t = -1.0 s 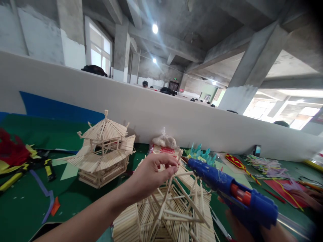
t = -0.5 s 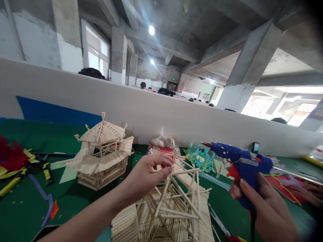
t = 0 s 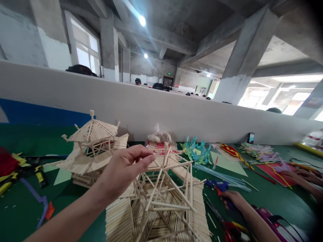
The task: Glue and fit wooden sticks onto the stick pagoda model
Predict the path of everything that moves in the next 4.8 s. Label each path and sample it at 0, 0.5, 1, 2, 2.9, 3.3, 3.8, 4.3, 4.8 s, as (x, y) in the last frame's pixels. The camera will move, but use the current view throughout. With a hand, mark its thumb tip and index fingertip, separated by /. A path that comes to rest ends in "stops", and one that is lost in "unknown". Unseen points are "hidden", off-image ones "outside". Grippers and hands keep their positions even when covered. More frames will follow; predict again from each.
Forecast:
tiny wooden stick piece: (154, 154) (161, 148) (165, 146) stops
left hand: (154, 158)/(154, 163) (161, 150)/(162, 154) (164, 149)/(166, 152) (163, 150)/(166, 150) (164, 150)/(169, 151) (165, 148)/(167, 147) stops
right hand: (223, 188)/(226, 199) (191, 160)/(187, 153) (171, 155)/(168, 142) (170, 156)/(163, 143) (169, 156)/(161, 145) (168, 157)/(160, 148) (166, 155)/(161, 158) stops

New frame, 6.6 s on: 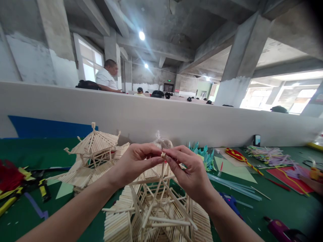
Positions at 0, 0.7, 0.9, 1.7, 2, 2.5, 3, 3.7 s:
stick pagoda with open roof frame: (160, 210) (160, 210) (160, 210) (164, 221) (164, 222) (165, 220) (165, 210) (163, 214)
left hand: (164, 160)/(167, 158) (148, 166)/(150, 168) (122, 178)/(124, 176) outside outside outside outside outside
right hand: (169, 160)/(159, 151) (200, 160)/(191, 148) (222, 171)/(212, 163) outside/(196, 237) outside outside/(188, 236) outside/(191, 235) outside

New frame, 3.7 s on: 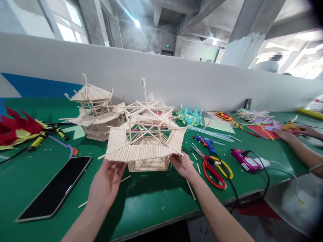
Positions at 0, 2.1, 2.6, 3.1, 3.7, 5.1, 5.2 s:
right hand: (170, 157)/(167, 156) (149, 186)/(147, 173) (178, 157)/(176, 151) (167, 151)/(167, 149) (207, 155)/(205, 147) (208, 143)/(209, 144) (209, 142)/(209, 144)

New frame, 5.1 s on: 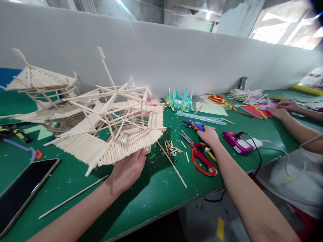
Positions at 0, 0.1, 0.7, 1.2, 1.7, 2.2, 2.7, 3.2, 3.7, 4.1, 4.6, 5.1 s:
blue hot glue gun: (197, 126) (200, 124) (183, 150) (182, 149) (183, 150) stops
short wooden stick: hidden hidden hidden hidden hidden (145, 167) (132, 170) (152, 196) outside (139, 170) (143, 180) (154, 178)
left hand: (144, 157)/(145, 150) (144, 157)/(145, 150) (144, 158)/(144, 149) (146, 163)/(147, 151) (149, 167)/(147, 152) (147, 179)/(148, 170) (136, 166)/(140, 163) (153, 198)/(161, 202) outside (135, 178)/(138, 173) (144, 182)/(145, 184) (158, 176)/(157, 180)
right hand: (198, 129)/(199, 130) (198, 129)/(199, 131) (185, 163)/(187, 154) (182, 161)/(183, 151) (185, 161)/(185, 153) (185, 161)/(186, 153) (184, 162)/(185, 153) (184, 161)/(183, 153) (185, 161)/(185, 153) (185, 161)/(185, 152) (183, 159)/(184, 152) (171, 166)/(179, 160)

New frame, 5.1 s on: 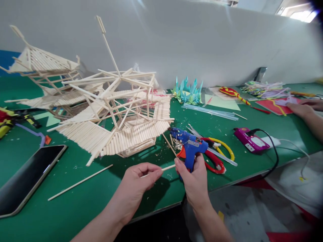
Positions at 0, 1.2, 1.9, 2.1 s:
blue hot glue gun: (191, 145) (195, 145) (202, 144) (192, 149)
short wooden stick: (159, 171) (143, 162) hidden hidden
left hand: (163, 170)/(162, 173) (147, 163)/(147, 162) (139, 148)/(136, 149) (141, 149)/(140, 151)
right hand: (177, 160)/(185, 154) (188, 155)/(191, 153) (197, 155)/(199, 151) (189, 162)/(190, 156)

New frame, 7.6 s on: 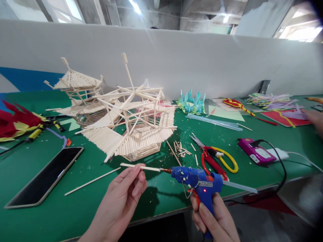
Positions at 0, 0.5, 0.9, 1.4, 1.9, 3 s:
blue hot glue gun: (201, 183) (212, 154) (219, 138) (218, 140) stops
short wooden stick: (140, 167) (141, 168) (143, 170) (154, 156) hidden hidden
left hand: (141, 167)/(144, 168) (142, 167)/(145, 168) (145, 168)/(149, 170) (155, 157)/(154, 160) (155, 147)/(151, 149) (152, 144)/(148, 147)

